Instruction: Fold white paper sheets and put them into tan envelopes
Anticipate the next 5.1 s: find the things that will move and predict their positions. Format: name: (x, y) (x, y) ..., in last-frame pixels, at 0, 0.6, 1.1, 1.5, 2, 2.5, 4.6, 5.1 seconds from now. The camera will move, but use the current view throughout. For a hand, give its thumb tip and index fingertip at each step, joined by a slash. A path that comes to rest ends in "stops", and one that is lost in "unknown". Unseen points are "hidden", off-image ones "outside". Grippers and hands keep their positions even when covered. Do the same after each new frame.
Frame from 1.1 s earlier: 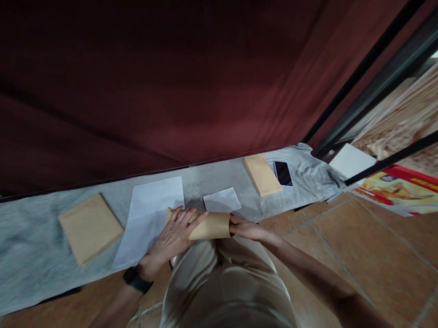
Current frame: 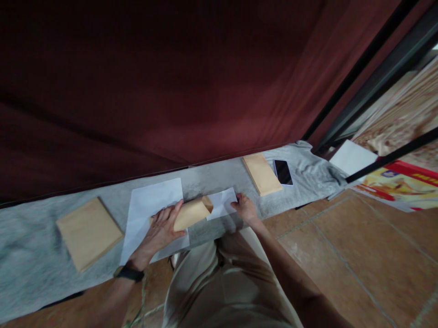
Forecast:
tan envelope: (183, 216) (184, 215) (185, 216) (189, 215) (199, 214) (200, 213) (211, 198) (215, 192)
folded white paper sheet: (222, 203) (232, 195) (226, 205) (220, 207) (222, 203) (223, 203) hidden hidden
left hand: (181, 228)/(181, 202) (183, 229)/(182, 202) (185, 229)/(183, 202) (189, 230)/(187, 201) (199, 228)/(198, 200) (199, 228)/(199, 200) (225, 214)/(220, 211) (224, 217)/(217, 209)
right hand: (233, 203)/(235, 200) (243, 201)/(242, 198) (241, 206)/(238, 210) (231, 203)/(230, 209) (219, 210)/(219, 216) (224, 210)/(224, 217) (231, 206)/(231, 208) (235, 203)/(235, 205)

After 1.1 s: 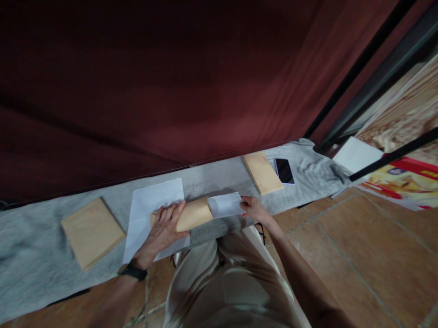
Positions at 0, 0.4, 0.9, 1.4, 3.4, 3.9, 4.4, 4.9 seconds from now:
tan envelope: (185, 216) (189, 215) (199, 214) (200, 213) (210, 197) (214, 191) (216, 195) (216, 198)
left hand: (186, 229)/(183, 202) (189, 230)/(187, 201) (199, 228)/(198, 199) (200, 228)/(199, 199) (225, 214)/(220, 211) (224, 217)/(217, 209) (216, 221)/(211, 207) (218, 186)/(220, 176)
right hand: (241, 206)/(238, 209) (231, 203)/(230, 208) (219, 209)/(219, 216) (224, 209)/(224, 217) (231, 206)/(231, 207) (235, 202)/(235, 204) (232, 208)/(227, 200) (227, 213)/(222, 204)

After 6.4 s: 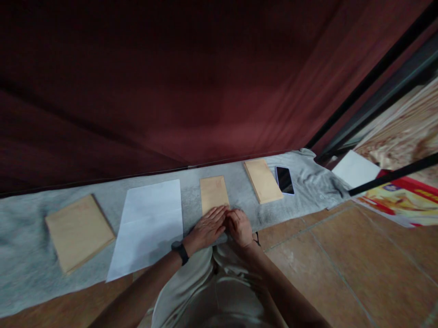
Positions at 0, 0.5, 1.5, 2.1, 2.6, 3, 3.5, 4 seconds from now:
left hand: (225, 228)/(230, 214) (224, 247)/(228, 227) (224, 248)/(226, 230) (223, 206)/(225, 199) (224, 194)/(225, 182) (226, 208)/(229, 195) (223, 232)/(226, 217) (212, 229)/(218, 221)
right hand: (230, 219)/(225, 219) (211, 206)/(206, 197) (209, 218)/(201, 211) (221, 242)/(211, 231) (223, 239)/(213, 233) (224, 237)/(216, 234) (230, 232)/(223, 228) (229, 224)/(226, 222)

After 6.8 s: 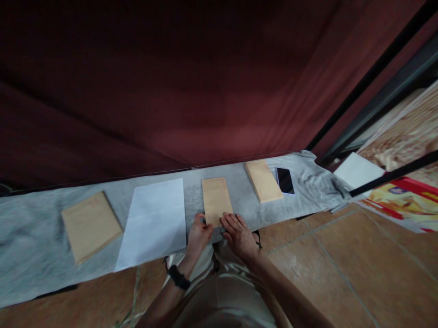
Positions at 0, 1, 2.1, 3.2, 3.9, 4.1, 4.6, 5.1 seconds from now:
right hand: (225, 233)/(220, 220) (226, 233)/(220, 220) (231, 226)/(225, 221) (223, 231)/(218, 219) (222, 200)/(220, 188) (219, 194)/(219, 183) (206, 193)/(210, 182) (203, 202)/(201, 192)

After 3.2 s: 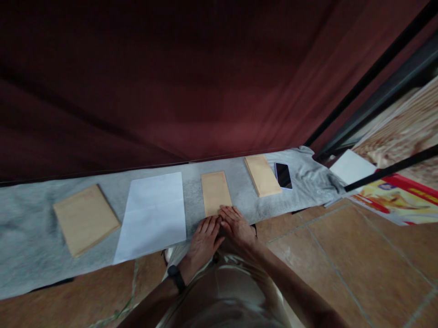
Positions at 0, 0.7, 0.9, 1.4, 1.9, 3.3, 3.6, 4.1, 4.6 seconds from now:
left hand: (222, 237)/(221, 221) (219, 233)/(224, 218) (220, 233)/(223, 219) (220, 233)/(224, 218) (220, 233)/(223, 218) (217, 236)/(217, 220) (220, 220)/(219, 210) (225, 193)/(220, 181) (218, 206)/(217, 194)
right hand: (223, 224)/(217, 213) (221, 194)/(219, 182) (218, 188)/(219, 177) (206, 187)/(209, 176) (203, 196)/(201, 186) (230, 228)/(223, 216) (233, 228)/(227, 216) stops

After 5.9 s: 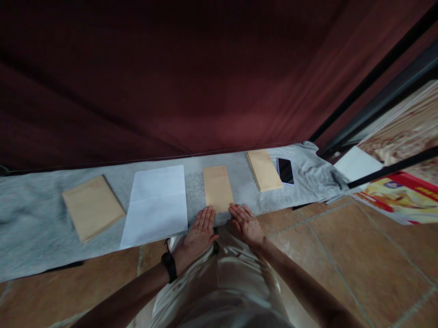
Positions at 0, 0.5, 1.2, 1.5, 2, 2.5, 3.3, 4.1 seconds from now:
left hand: (217, 233)/(215, 212) (236, 210)/(233, 195) (232, 188)/(228, 177) (231, 192)/(228, 180) (230, 214)/(232, 201) (231, 229)/(230, 209) (225, 233)/(223, 211) (220, 232)/(217, 214)

